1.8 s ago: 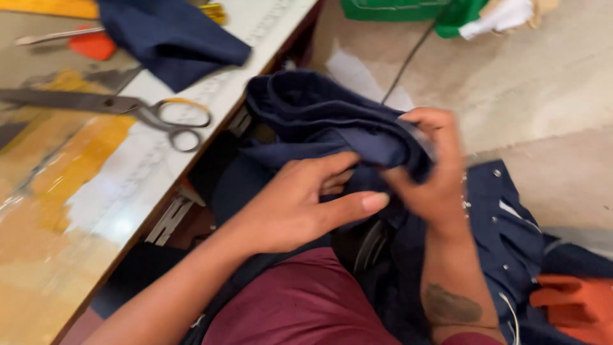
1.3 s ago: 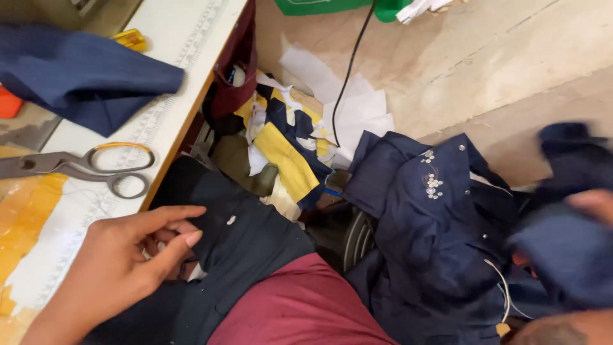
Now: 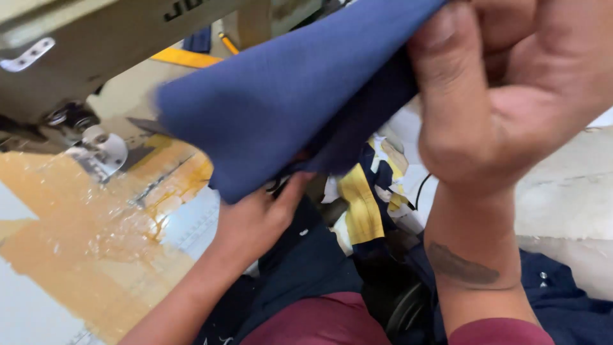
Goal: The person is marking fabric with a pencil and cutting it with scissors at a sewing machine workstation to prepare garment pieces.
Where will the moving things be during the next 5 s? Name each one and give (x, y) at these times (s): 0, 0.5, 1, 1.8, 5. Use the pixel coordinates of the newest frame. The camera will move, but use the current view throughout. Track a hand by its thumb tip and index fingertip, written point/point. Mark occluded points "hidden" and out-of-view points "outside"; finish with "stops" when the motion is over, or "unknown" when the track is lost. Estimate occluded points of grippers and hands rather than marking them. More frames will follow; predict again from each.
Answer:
long navy fabric panel: (297, 101) (218, 210) (38, 287) (98, 333) hidden
left hand: (309, 173)/(292, 152) (88, 290)/(82, 268) outside outside unknown
right hand: outside (359, 93)/(363, 98) (181, 214)/(164, 205) (180, 202)/(193, 192) (344, 193)/(341, 188)

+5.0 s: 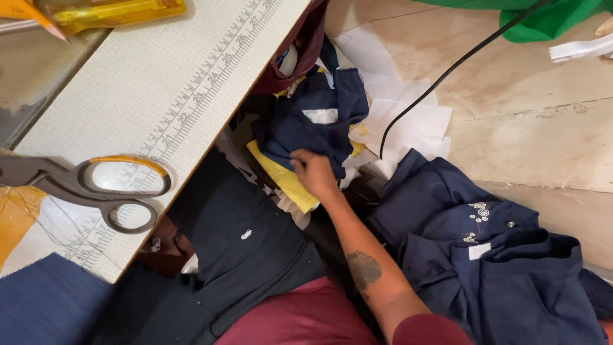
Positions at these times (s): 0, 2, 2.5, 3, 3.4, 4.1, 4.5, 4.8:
navy sleeve piece with orange marks: (306, 134) (382, 105) (347, 149) outside outside outside outside outside
navy sleeve piece: hidden (381, 106) (342, 154) outside outside (48, 78) outside outside
right hand: (294, 162)/(290, 156) (480, 66)/(459, 52) (444, 109)/(412, 59) unknown

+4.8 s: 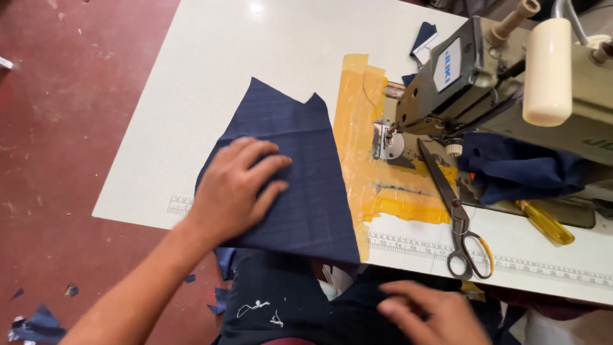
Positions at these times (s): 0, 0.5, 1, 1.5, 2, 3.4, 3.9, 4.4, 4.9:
navy sleeve piece with orange marks: (287, 177) (290, 198) (298, 202) (286, 228) (300, 196) (305, 188) (293, 193) (291, 190) (332, 211)
left hand: (287, 181)/(287, 162) (329, 125)/(356, 128) (378, 105)/(369, 106) (332, 150)/(329, 149) (302, 144)/(324, 137) (315, 97)/(325, 105) (301, 100)/(299, 109) (296, 95)/(291, 111) (345, 182)/(362, 169)
right hand: (388, 302)/(385, 284) (350, 289)/(356, 268) (360, 289)/(370, 262) (384, 281)/(382, 261) (398, 263)/(394, 241) (402, 244)/(404, 235) (377, 253)/(375, 237) (377, 256)/(362, 236) (377, 248)/(375, 229)

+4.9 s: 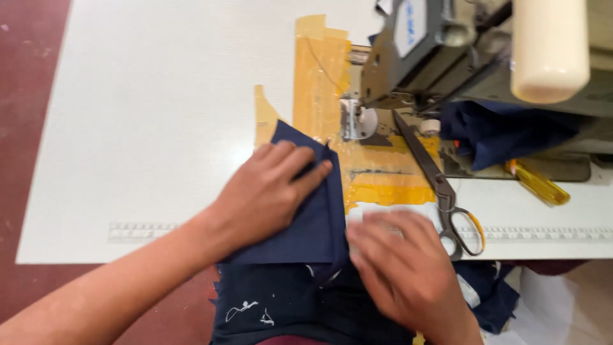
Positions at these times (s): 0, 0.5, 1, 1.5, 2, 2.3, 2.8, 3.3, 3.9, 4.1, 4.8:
navy sleeve piece with orange marks: (297, 216) (317, 213) (310, 198) (307, 198) (310, 201) (310, 200) (309, 200) (308, 198) (314, 168) (314, 168) (314, 196)
left hand: (308, 180)/(326, 161) (331, 175)/(351, 155) (343, 126)/(348, 110) (353, 121)/(347, 123) (346, 139)/(357, 125) (345, 139)/(357, 125) (339, 140)/(356, 129) (338, 144)/(355, 131) (342, 246)/(346, 236) (339, 299)/(325, 282) (359, 298)/(361, 273)
right hand: (350, 257)/(345, 236) (350, 219)/(347, 186) (357, 188)/(356, 150) (357, 188)/(357, 151) (356, 186)/(358, 148) (358, 184)/(358, 145) (563, 169)/(578, 150) (588, 166)/(585, 172) (591, 206)/(599, 189) (459, 281)/(450, 279) (368, 282)/(374, 257)

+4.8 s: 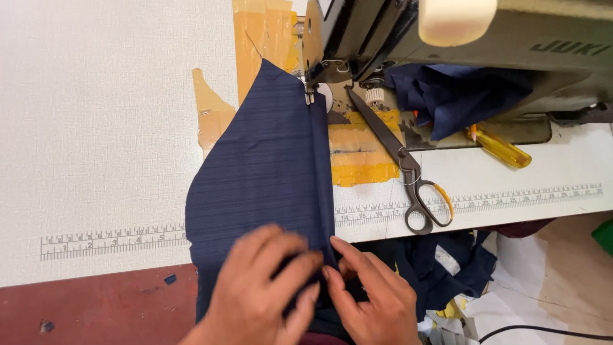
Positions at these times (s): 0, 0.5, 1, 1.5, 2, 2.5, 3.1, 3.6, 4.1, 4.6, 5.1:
navy sleeve piece with orange marks: (263, 182) (262, 173) (260, 161) (255, 129) (259, 148) (260, 149) (260, 147) (261, 148) (259, 150) (256, 142) (253, 111)
left hand: (316, 285)/(318, 258) (293, 270)/(310, 246) (292, 259)/(312, 235) (286, 208)/(305, 183) (306, 303)/(308, 287) (295, 241)/(298, 227) (297, 243)/(299, 228) (299, 247)/(300, 230) (298, 251)/(311, 229) (295, 258)/(307, 242) (288, 223)/(302, 202)
right hand: (330, 266)/(333, 240) (329, 259)/(322, 236) (334, 250)/(314, 229) (344, 200)/(321, 172) (413, 220)/(404, 226) (366, 269)/(350, 255) (342, 286)/(347, 274) (331, 274)/(357, 263) (339, 269)/(353, 249) (319, 267)/(320, 251) (322, 243)/(313, 224)

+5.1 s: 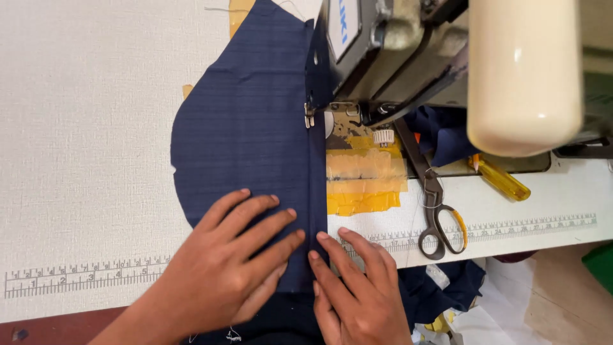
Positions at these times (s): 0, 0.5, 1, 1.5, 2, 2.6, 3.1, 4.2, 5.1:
navy sleeve piece with orange marks: (251, 139) (252, 128) (254, 142) (253, 139) (251, 136) (260, 128) (253, 91) (250, 93) (256, 84)
left hand: (285, 261)/(301, 237) (288, 242)/(298, 224) (288, 275)/(303, 259) (284, 283)/(308, 264) (281, 284)/(301, 268) (286, 97)/(303, 64) (296, 183)/(307, 175) (288, 228)/(306, 211) (284, 137)/(301, 93)
right hand: (321, 280)/(311, 258) (345, 250)/(332, 227) (347, 257)/(356, 243) (331, 267)/(335, 256) (315, 277)/(312, 260) (330, 284)/(308, 261) (329, 255)/(309, 228) (316, 224)/(313, 216) (333, 250)/(312, 224)

